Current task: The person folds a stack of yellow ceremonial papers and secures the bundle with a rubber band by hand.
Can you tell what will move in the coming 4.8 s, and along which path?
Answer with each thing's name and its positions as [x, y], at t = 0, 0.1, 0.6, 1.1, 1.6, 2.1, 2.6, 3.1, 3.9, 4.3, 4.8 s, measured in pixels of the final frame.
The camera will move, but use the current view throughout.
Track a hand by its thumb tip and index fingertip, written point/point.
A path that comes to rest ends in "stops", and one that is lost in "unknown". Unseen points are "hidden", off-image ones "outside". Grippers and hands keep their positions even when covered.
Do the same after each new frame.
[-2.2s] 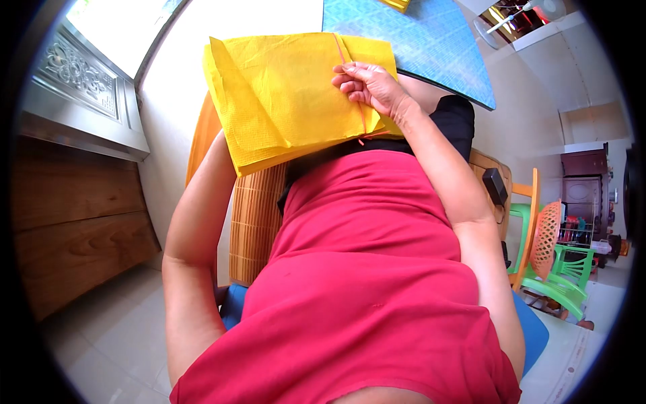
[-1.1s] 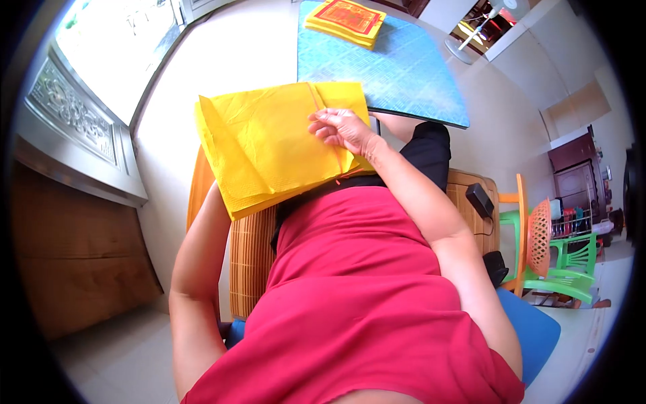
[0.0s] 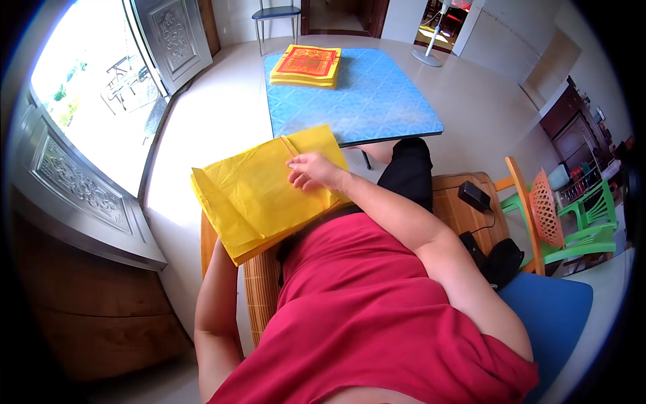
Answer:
bundle of yellow ceremonial papers: [271, 192] [271, 192] [263, 190] [283, 184] [297, 179] [286, 182] stops
left hand: [213, 241]/[215, 198] [213, 240]/[214, 197] [219, 256]/[214, 211] [208, 247]/[210, 196] [257, 189]/[257, 183] [230, 177]/[257, 183] [233, 173]/[260, 179] [224, 175]/[261, 171] stops
right hand: [289, 164]/[288, 167] [284, 170]/[285, 170] [221, 225]/[232, 176] [226, 240]/[225, 190] [255, 188]/[254, 180] [263, 182]/[262, 189] [267, 178]/[262, 188] [272, 177]/[265, 184] stops

